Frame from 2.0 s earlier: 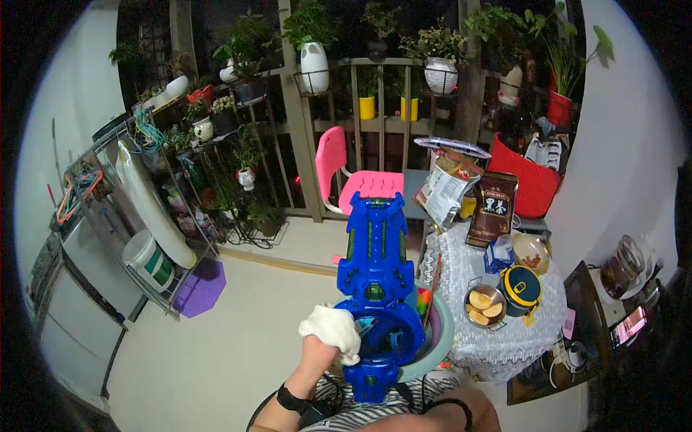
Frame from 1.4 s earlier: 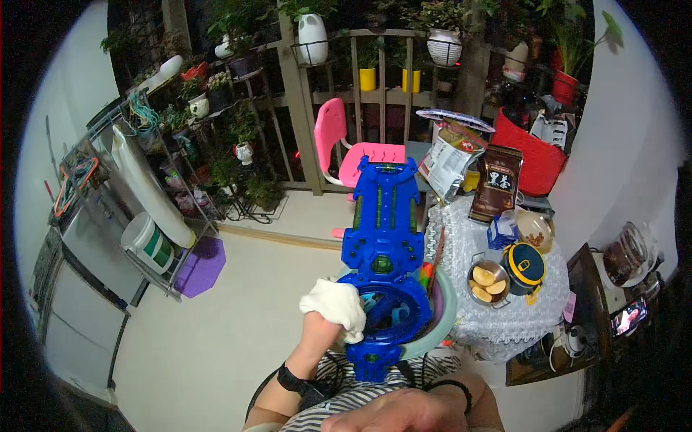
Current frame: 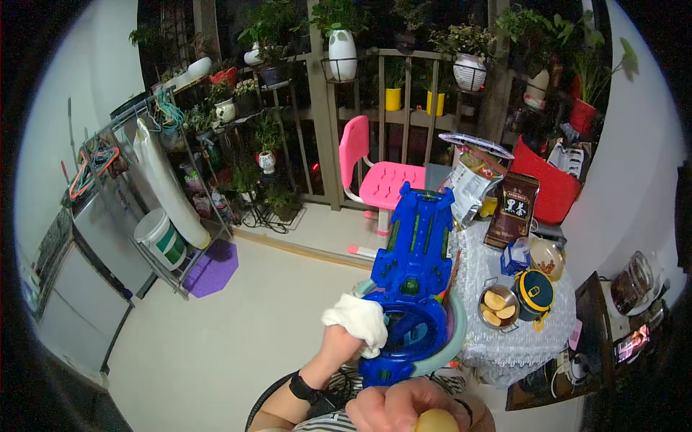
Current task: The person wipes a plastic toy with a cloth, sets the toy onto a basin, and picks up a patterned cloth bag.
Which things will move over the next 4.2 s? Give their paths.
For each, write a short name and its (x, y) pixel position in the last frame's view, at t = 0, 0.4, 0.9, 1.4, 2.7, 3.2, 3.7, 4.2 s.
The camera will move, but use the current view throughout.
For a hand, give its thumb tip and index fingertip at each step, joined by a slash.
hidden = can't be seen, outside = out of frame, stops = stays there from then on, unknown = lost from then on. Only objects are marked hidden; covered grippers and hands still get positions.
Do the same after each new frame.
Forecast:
apple slice: (437, 421) (434, 423) (433, 425) (430, 426) (423, 431) stops
right hand: (463, 429)/outside (461, 425)/(393, 428) (463, 429)/outside (456, 428)/outside outside outside stops

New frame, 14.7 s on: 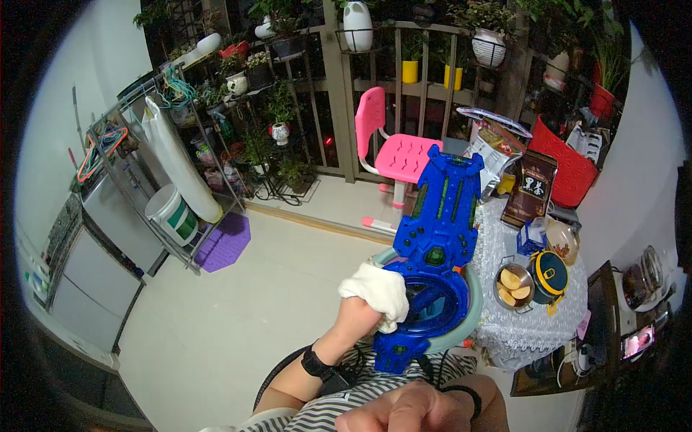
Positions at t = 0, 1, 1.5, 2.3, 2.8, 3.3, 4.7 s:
blue plastic toy blaster: (435, 257) (435, 257) (436, 259) (429, 259) (440, 262) (433, 259) (408, 266)
white cloth: (377, 289) (377, 290) (377, 291) (374, 293) (378, 292) (375, 297) (392, 207)
left hand: (390, 292)/(394, 281) (389, 290)/(395, 291) (392, 294)/(394, 283) (385, 294)/(390, 285) (395, 293)/(395, 285) (391, 285)/(392, 288) (403, 208)/(412, 196)
right hand: outside outside outside (512, 381)/(491, 376) (445, 283)/(445, 277) (444, 273)/(437, 276) (419, 290)/(424, 307)

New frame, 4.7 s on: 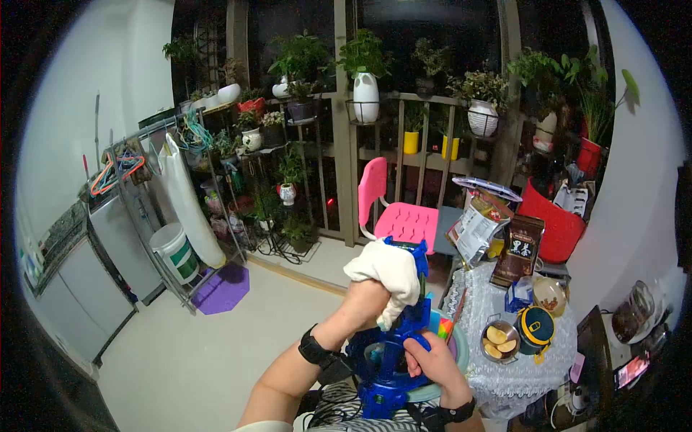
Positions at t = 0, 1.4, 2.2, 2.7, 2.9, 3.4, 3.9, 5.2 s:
blue plastic toy blaster: (398, 322) (412, 319) (425, 330) (424, 329) (421, 330) (390, 298) (420, 333) (415, 319)
white cloth: (386, 273) (362, 354) (358, 341) (355, 339) (367, 341) (390, 356) (386, 354) (460, 308)
left hand: (395, 274)/(403, 264) (382, 357)/(379, 350) (382, 339)/(387, 337) (366, 328)/(382, 326) (354, 332)/(375, 333) (379, 352)/(388, 331) (391, 368)/(396, 347) (383, 365)/(383, 362)
right hand: (407, 341)/(410, 356) (422, 335)/(425, 346) (434, 353)/(424, 347) (448, 351)/(428, 334) (440, 352)/(426, 336) (445, 312)/(421, 307) (424, 370)/(415, 359) (462, 316)/(464, 300)

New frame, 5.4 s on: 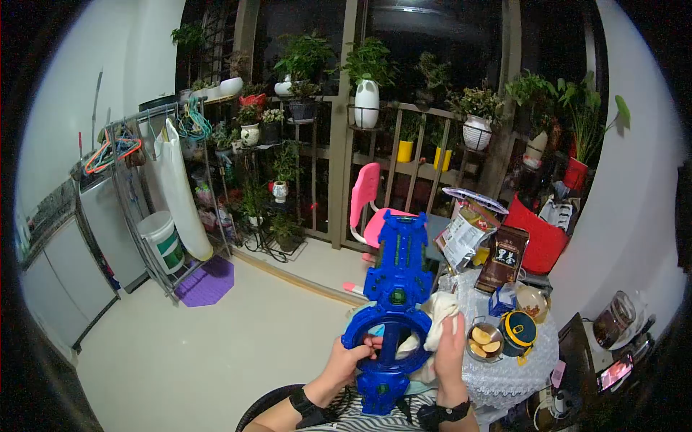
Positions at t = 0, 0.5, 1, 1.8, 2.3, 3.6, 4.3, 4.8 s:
blue plastic toy blaster: (396, 302) (407, 305) (418, 326) (408, 309) (393, 307) (402, 302) (407, 310) (384, 314)
white cloth: (440, 314) (456, 329) (462, 251) (451, 309) (432, 347) (391, 339) (439, 315) (424, 350)
left hand: (372, 348)/(370, 344) (380, 351)/(378, 349) (388, 361)/(386, 357) (380, 350)/(380, 349) (372, 348)/(370, 345) (379, 347)/(378, 332) (377, 354)/(380, 351) (371, 346)/(369, 323)
right hand: (450, 317)/(449, 304) (465, 329)/(466, 315) (446, 271)/(451, 239) (447, 330)/(456, 303) (415, 350)/(420, 336) (397, 363)/(392, 334) (417, 333)/(421, 324) (430, 353)/(403, 345)

